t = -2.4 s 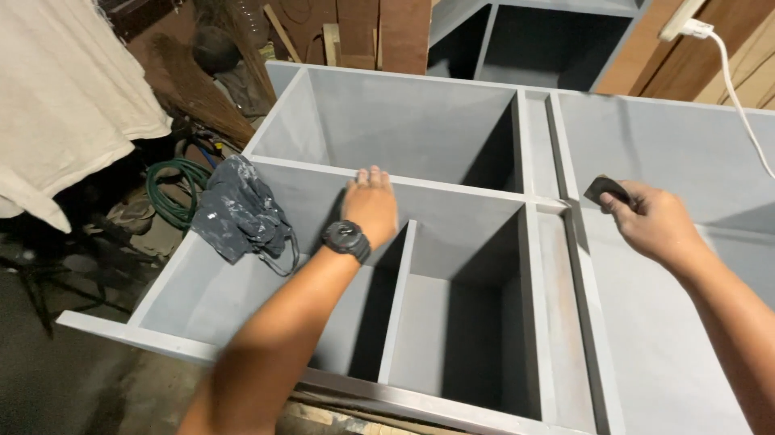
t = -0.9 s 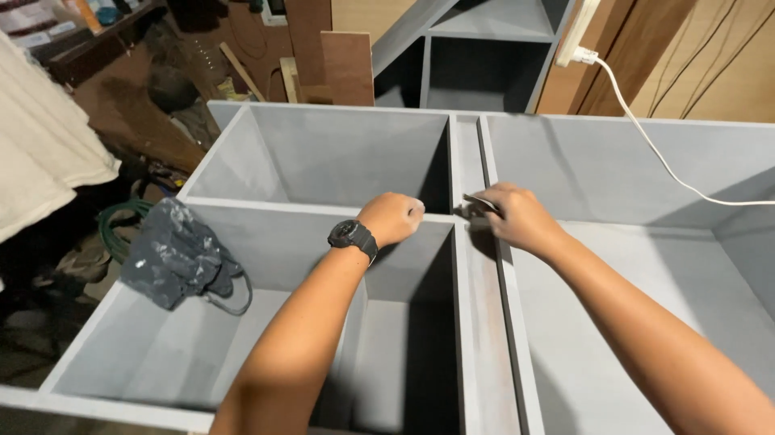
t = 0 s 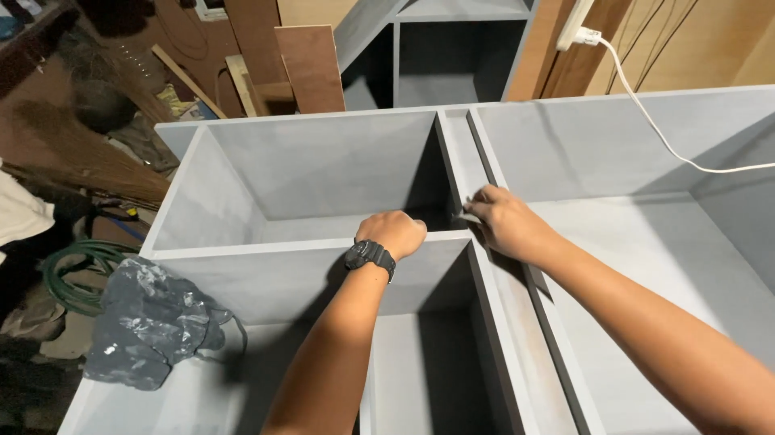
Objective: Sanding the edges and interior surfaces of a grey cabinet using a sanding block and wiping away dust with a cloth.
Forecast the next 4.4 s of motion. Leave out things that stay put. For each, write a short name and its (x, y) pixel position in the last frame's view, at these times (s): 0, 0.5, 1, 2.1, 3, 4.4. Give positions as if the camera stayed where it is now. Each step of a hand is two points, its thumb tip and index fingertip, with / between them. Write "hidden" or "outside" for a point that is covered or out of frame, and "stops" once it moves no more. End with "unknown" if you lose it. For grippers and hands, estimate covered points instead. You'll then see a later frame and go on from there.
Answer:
folded grey sandpaper: (467, 215) (461, 200) (457, 181) stops
right hand: (476, 228)/(467, 212) (464, 210)/(460, 194) (459, 192)/(458, 181) (462, 189)/(464, 182) (465, 190)/(465, 183) (466, 190)/(472, 186)

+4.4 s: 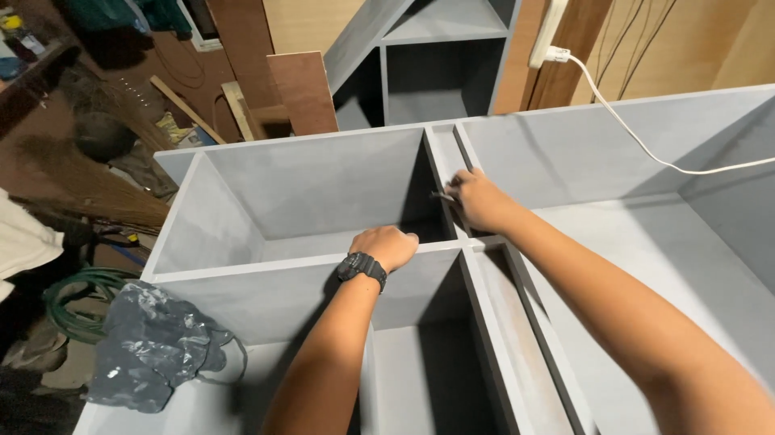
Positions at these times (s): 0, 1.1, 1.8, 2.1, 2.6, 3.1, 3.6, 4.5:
folded grey sandpaper: (446, 195) (499, 276) (511, 262) (473, 239) (431, 242) (365, 261) (274, 279) (304, 269)
left hand: (411, 239)/(397, 245) (426, 238)/(424, 232) (378, 272)/(405, 237) (345, 299)/(353, 250) (236, 313)/(245, 262) (196, 279)/(212, 266) (177, 280)/(194, 263) (146, 307)/(136, 303)
right hand: (454, 203)/(460, 199) (502, 295)/(499, 284) (512, 272)/(506, 258) (484, 254)/(475, 239) (438, 260)/(433, 250) (382, 277)/(374, 265) (281, 300)/(262, 274) (328, 284)/(331, 279)

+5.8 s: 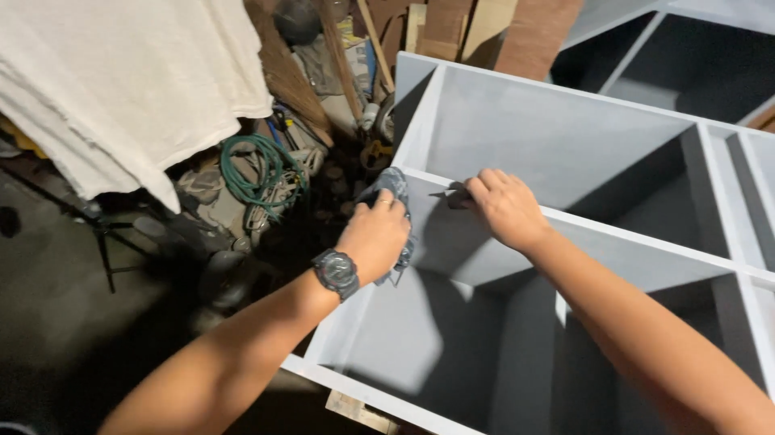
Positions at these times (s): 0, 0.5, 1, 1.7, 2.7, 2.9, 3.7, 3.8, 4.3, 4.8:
folded grey sandpaper: (457, 193) (502, 212) (565, 229) (547, 223) (471, 198) (572, 224) (591, 234) (544, 223) (564, 235) (454, 200)
dark paint-stained cloth: (390, 226) (387, 228) (391, 225) (392, 226) (391, 226) (392, 226) (395, 229) (392, 231) (362, 307) (354, 313)
left hand: (397, 235)/(398, 225) (399, 226)/(395, 234) (397, 234)/(392, 236) (397, 232)/(390, 238) (396, 238)/(392, 237) (397, 237)/(393, 237) (392, 224)/(394, 176) (391, 216)/(389, 174) (361, 293)/(355, 284) (384, 233)/(373, 210)
right hand: (468, 200)/(471, 189) (513, 216)/(516, 206) (576, 238)/(582, 221) (547, 237)/(561, 209) (472, 207)/(475, 175) (572, 246)/(579, 200) (593, 255)/(596, 209) (545, 239)/(546, 200) (577, 249)/(570, 208) (459, 206)/(448, 177)

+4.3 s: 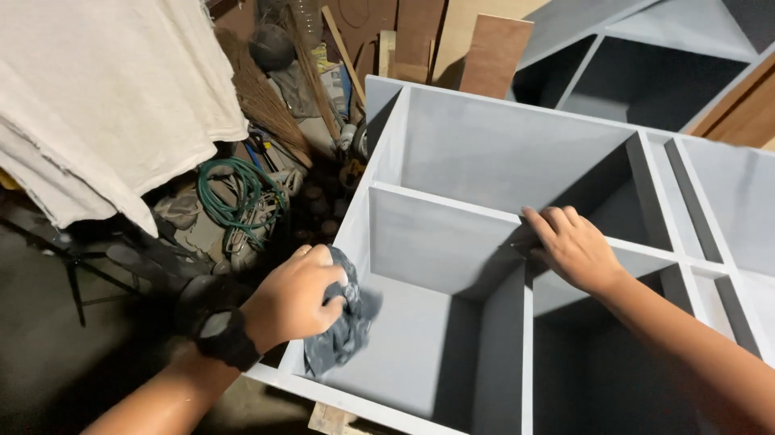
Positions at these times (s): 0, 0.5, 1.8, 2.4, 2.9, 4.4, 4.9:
folded grey sandpaper: (526, 236) (423, 209) (449, 208) (428, 227) (427, 225) (445, 207) (525, 234)
left hand: (336, 300)/(331, 292) (357, 243)/(346, 222) (347, 243)/(343, 207) (418, 222)/(403, 232) (389, 237)/(413, 224) (375, 242)/(371, 253) (362, 219)/(349, 182)
right hand: (539, 248)/(528, 210) (428, 214)/(415, 187) (451, 211)/(455, 206) (437, 223)/(436, 212) (446, 225)/(446, 214) (454, 220)/(425, 202) (531, 244)/(502, 239)

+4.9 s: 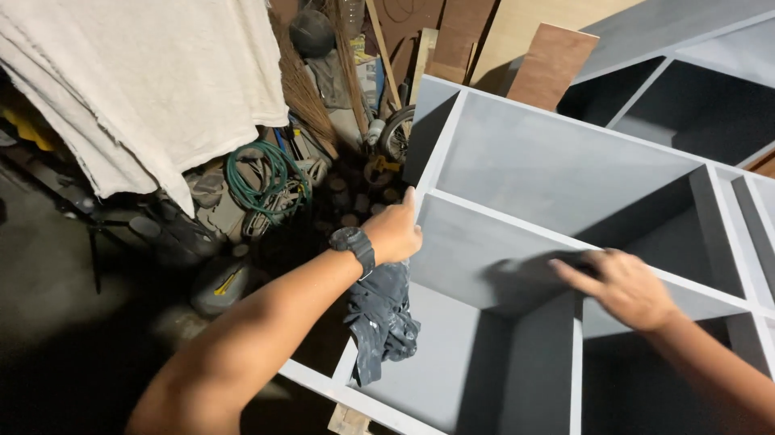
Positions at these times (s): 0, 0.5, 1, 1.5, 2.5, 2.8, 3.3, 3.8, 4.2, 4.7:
folded grey sandpaper: (586, 263) (458, 230) (474, 236) (464, 304) (426, 255) (449, 205) (453, 258) (430, 246) (432, 243) (414, 297)
left hand: (419, 228)/(406, 188) (414, 222)/(407, 188) (417, 223)/(411, 190) (423, 224)/(416, 189) (428, 217)/(419, 183) (424, 220)/(418, 188) (421, 218)/(416, 186) (431, 218)/(423, 184) stops
right hand: (590, 274)/(559, 266) (463, 241)/(465, 238) (478, 253)/(475, 249) (448, 307)/(455, 301) (406, 247)/(409, 244) (448, 213)/(450, 209) (454, 266)/(456, 257) (427, 254)/(436, 244) (427, 235)/(432, 242) (412, 289)/(409, 296)

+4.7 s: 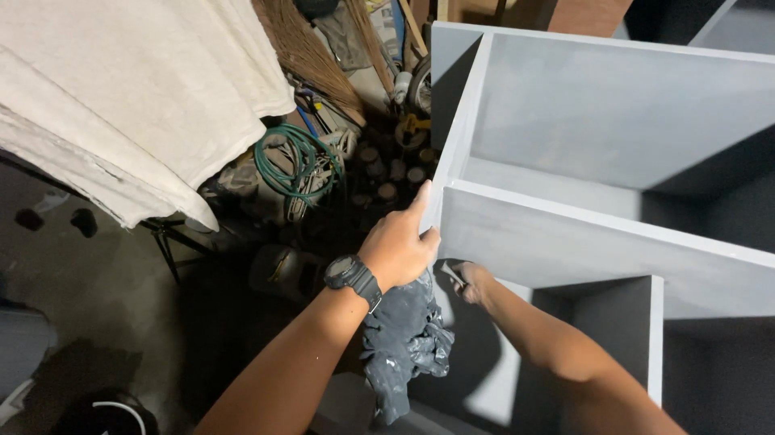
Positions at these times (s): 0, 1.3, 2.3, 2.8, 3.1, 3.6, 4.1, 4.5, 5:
folded grey sandpaper: (454, 275) (453, 202) (267, 331) outside outside outside outside (514, 427) outside
dark paint-stained cloth: (404, 341) (404, 341) (340, 428) outside outside outside outside outside outside
left hand: (435, 230)/(427, 181) (447, 267)/(430, 197) (248, 347)/(240, 353) outside outside outside outside outside outside
right hand: (451, 267)/(448, 275) (444, 190)/(456, 193) outside/(289, 429) outside outside outside outside outside outside

